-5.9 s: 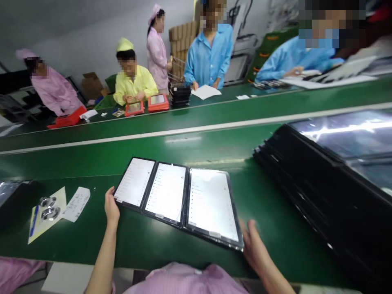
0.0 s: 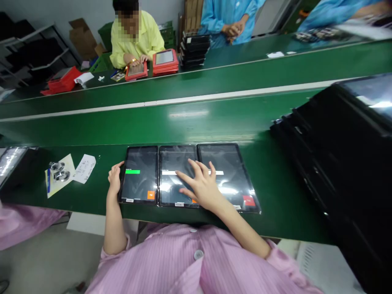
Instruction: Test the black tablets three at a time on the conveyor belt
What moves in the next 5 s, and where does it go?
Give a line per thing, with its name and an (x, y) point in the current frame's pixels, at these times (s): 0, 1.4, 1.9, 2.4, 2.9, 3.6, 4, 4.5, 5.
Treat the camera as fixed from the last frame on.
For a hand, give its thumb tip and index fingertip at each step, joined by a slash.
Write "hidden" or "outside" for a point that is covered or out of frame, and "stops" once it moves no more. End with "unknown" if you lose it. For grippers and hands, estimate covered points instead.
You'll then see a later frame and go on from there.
left hand: (117, 166)/(123, 162) (158, 162)/(153, 157) (152, 170)/(149, 164) (144, 162)/(144, 153) (148, 161)/(148, 153) (158, 142)/(157, 146) (161, 135)/(154, 149) (203, 141)/(192, 150) (202, 142)/(197, 143)
right hand: (180, 187)/(179, 174) (186, 163)/(184, 147) (202, 162)/(199, 147) (218, 160)/(216, 146) (195, 168)/(192, 158) (239, 144)/(227, 147) (260, 143)/(241, 142) (248, 139)/(230, 141) (246, 138)/(228, 145)

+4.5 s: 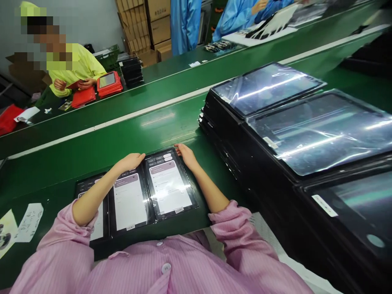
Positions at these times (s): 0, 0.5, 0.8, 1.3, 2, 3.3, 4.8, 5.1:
black tray of three tablets: (129, 200) (130, 201) (128, 199) (132, 196) (130, 195) (130, 195) (134, 195) (134, 194)
left hand: (146, 154)/(142, 164) (142, 156)/(144, 156) (139, 161)/(142, 154) (117, 166)/(120, 157) (74, 214)/(87, 208) (87, 207)/(90, 195) (109, 183)/(109, 170) (109, 180)/(109, 172)
right hand: (179, 142)/(172, 146) (175, 142)/(170, 151) (180, 140)/(168, 147) (170, 151)/(177, 141) (162, 199)/(155, 184) (146, 200)/(142, 184) (181, 166)/(183, 162) (181, 166)/(182, 160)

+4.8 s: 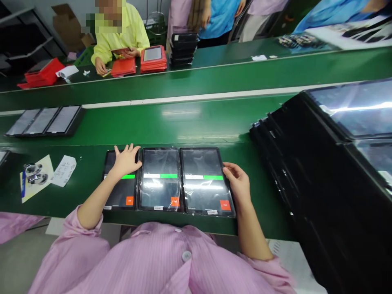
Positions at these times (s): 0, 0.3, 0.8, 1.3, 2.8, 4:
left hand: (139, 160)/(140, 148) (140, 157)/(140, 149) (148, 149)/(148, 142) (170, 166)/(178, 160) (102, 196)/(99, 192) (142, 213)/(139, 198)
right hand: (222, 168)/(222, 164) (221, 168)/(221, 161) (222, 167)/(220, 160) (223, 167)/(220, 160) (224, 168)/(222, 160) (184, 215)/(185, 201)

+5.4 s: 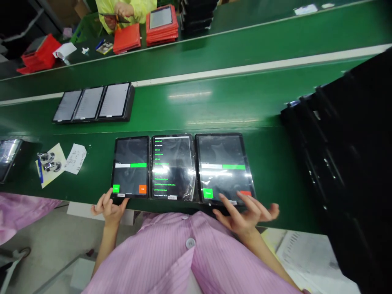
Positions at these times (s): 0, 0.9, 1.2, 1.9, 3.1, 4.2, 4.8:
black tray of three tablets: (173, 167) (171, 168) (172, 169) (172, 170) (180, 175) hidden hidden
left hand: (125, 194)/(112, 196) (149, 138)/(151, 137) (151, 140)/(150, 138) (186, 146)/(195, 142) unknown
right hand: (212, 206)/(219, 195) (244, 144)/(243, 140) (246, 143)/(250, 139) (247, 143)/(252, 138) (263, 167)/(254, 173) unknown

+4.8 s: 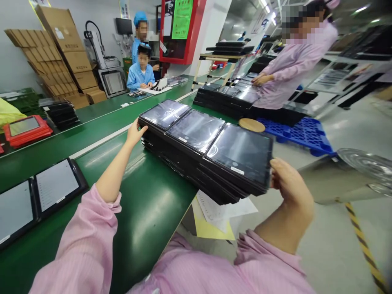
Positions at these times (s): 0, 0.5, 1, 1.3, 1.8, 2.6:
left hand: (148, 128)/(142, 117) (149, 129)/(142, 120) (145, 178)/(145, 170) (143, 181)/(142, 171) (148, 184)/(149, 174) (154, 190)/(153, 178)
right hand: (269, 156)/(263, 158) (280, 162)/(285, 155) (166, 172)/(159, 161) (167, 172)/(163, 160) (182, 171)/(172, 160) (190, 158)/(185, 150)

